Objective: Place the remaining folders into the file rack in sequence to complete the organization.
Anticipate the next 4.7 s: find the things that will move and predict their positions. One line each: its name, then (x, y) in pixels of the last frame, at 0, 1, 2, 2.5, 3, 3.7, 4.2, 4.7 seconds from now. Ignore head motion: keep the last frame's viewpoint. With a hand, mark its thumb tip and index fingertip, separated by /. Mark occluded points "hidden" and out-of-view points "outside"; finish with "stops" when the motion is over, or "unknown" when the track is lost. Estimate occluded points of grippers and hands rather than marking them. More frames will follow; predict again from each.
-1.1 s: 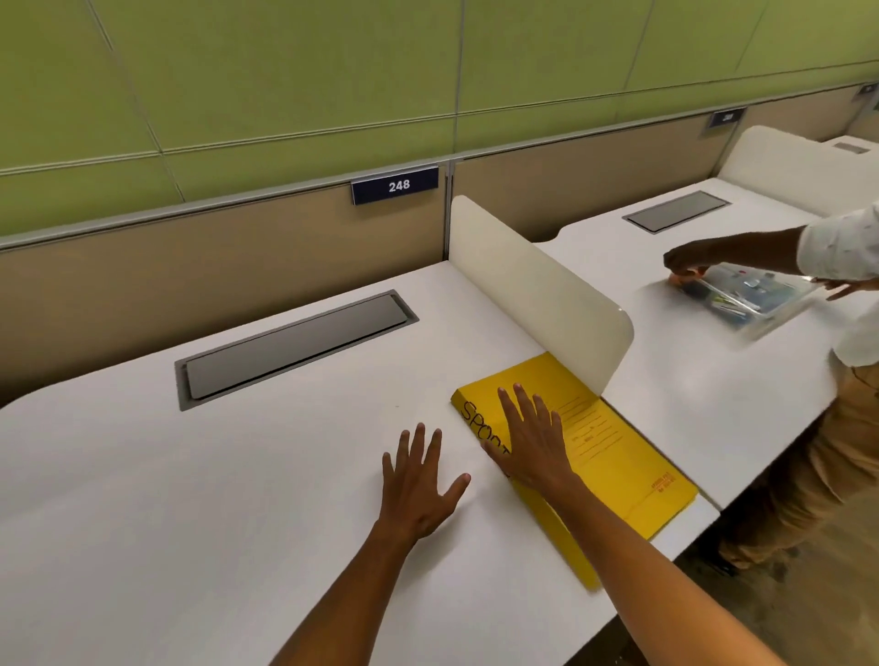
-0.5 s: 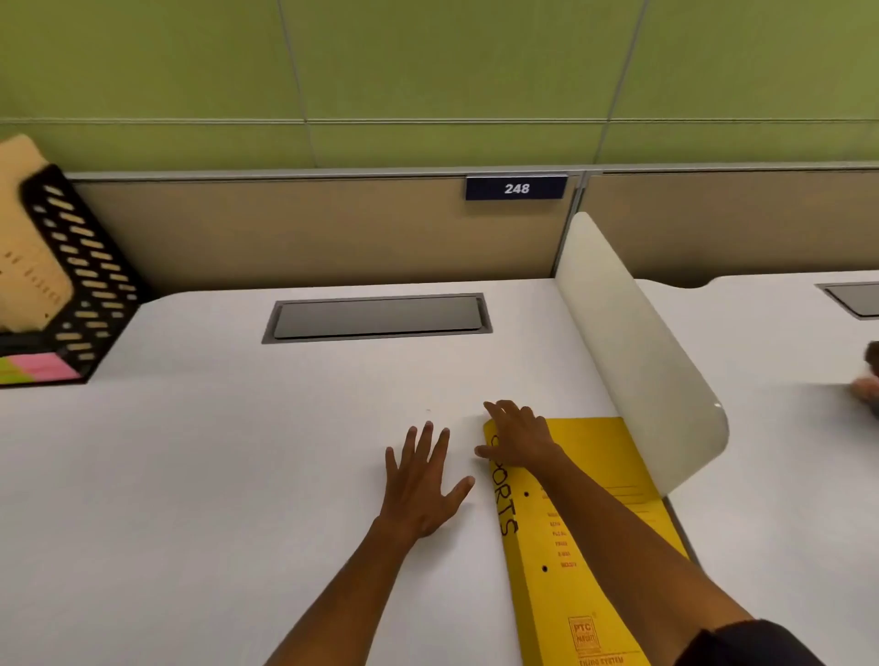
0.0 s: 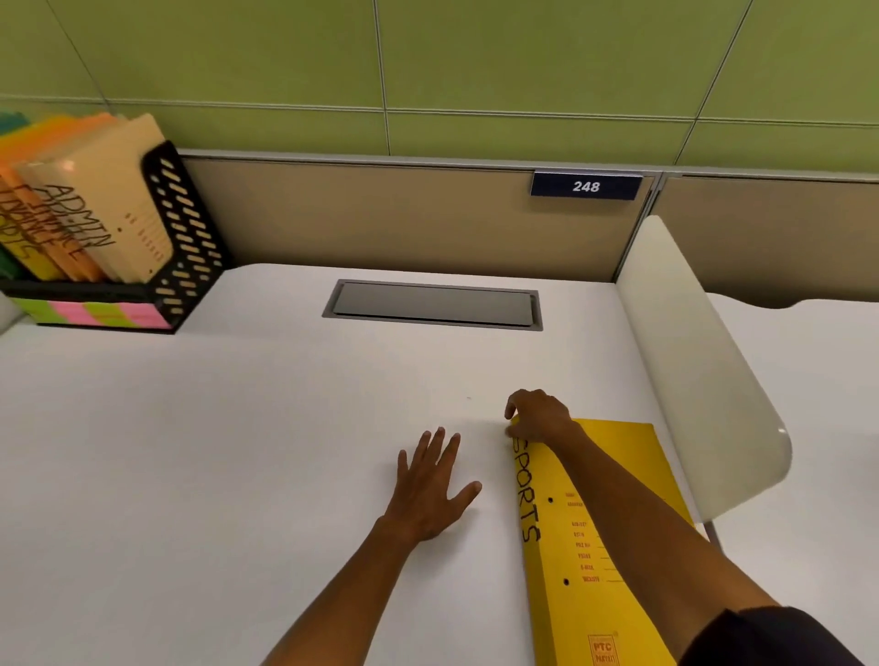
yellow SPORTS folder: (597, 542) outside outside outside outside outside outside outside
left hand: (476, 480)/(454, 431) (198, 487)/(181, 470) outside (21, 374)/outside (12, 305)/(5, 271) (21, 311)/(28, 266) (17, 303)/(22, 272) (16, 294)/(23, 268)
right hand: (509, 433)/(510, 416) outside outside outside outside outside outside outside

